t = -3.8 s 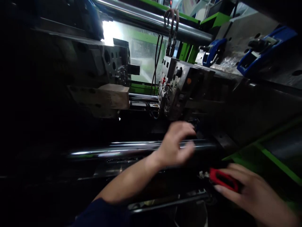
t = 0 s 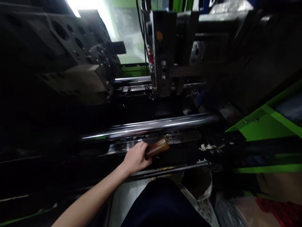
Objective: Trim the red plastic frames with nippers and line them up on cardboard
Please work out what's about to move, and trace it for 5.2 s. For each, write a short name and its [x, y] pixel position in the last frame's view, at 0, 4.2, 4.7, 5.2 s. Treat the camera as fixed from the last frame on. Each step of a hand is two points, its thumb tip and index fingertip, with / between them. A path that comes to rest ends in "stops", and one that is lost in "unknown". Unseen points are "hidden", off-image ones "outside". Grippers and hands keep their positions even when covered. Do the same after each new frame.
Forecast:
left hand: [151, 157]/[151, 149] outside outside outside

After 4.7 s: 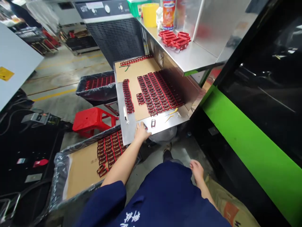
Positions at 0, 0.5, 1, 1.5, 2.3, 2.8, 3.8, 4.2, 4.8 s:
red and black plastic frame: [144, 127] [144, 125] [136, 111] [133, 107] [135, 109] [132, 109] [131, 106] [132, 108] [127, 107]
small metal nippers with yellow grip: [178, 114] [178, 114] [152, 107] [136, 99] [139, 96] [138, 102] [135, 103] [134, 103] [133, 100]
left hand: [150, 129]/[144, 123] [147, 132]/[144, 123] [141, 122]/[139, 111] [140, 116]/[138, 109] [140, 122]/[139, 112] [138, 125]/[136, 109] [138, 124]/[134, 106] [138, 126]/[135, 107] [132, 120]/[130, 110]

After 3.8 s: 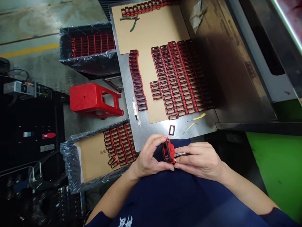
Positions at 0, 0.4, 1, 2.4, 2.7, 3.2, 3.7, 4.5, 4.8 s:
red and black plastic frame: [168, 152] [167, 153] [158, 149] [169, 153] [168, 153] [167, 153] [166, 154] [158, 152] [166, 154]
small metal nippers with yellow grip: [180, 155] [180, 156] [177, 148] [176, 157] [176, 156] [177, 159] [176, 160] [173, 155] [175, 157]
left hand: [175, 175]/[168, 139] [173, 175]/[169, 139] [164, 164]/[156, 137] [173, 175]/[165, 141] [173, 175]/[165, 141] [172, 176]/[165, 141] [172, 173]/[164, 139] [163, 169]/[155, 138] [171, 173]/[164, 139]
right hand: [177, 165]/[177, 162] [176, 165]/[175, 164] [178, 154]/[183, 154] [176, 165]/[175, 163] [176, 165]/[175, 162] [176, 167]/[178, 168] [175, 165]/[183, 168] [173, 164]/[173, 162] [174, 165]/[172, 163]

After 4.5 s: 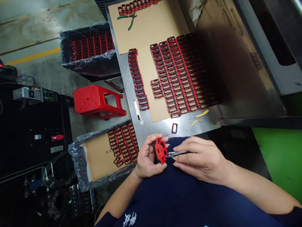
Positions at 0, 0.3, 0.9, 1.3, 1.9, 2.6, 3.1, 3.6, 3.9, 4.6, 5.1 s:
red and black plastic frame: [161, 151] [168, 154] [167, 154] [168, 153] [165, 152] [152, 81] [146, 64] [141, 50] stops
red and black plastic frame: [175, 128] [175, 128] [175, 128] [175, 128] [175, 128] [175, 128] [175, 128] [175, 128] [175, 128] [178, 143] [179, 151]
small metal nippers with yellow grip: [176, 154] [180, 156] [180, 156] [180, 156] [179, 153] [189, 142] [188, 143] [186, 143] [194, 140] [187, 144] [194, 142]
left hand: [167, 168]/[158, 138] [175, 171]/[166, 138] [177, 175]/[167, 138] [177, 175]/[168, 138] [175, 172]/[164, 138] [155, 85]/[149, 81] [146, 51]/[139, 52] [154, 73]/[151, 75] [174, 136]/[175, 125] [190, 160]/[180, 133] [184, 163]/[180, 135]
right hand: [177, 163]/[176, 161] [177, 164]/[176, 162] [178, 164]/[175, 164] [178, 163]/[176, 163] [179, 158]/[181, 158] [192, 144]/[193, 149] unknown

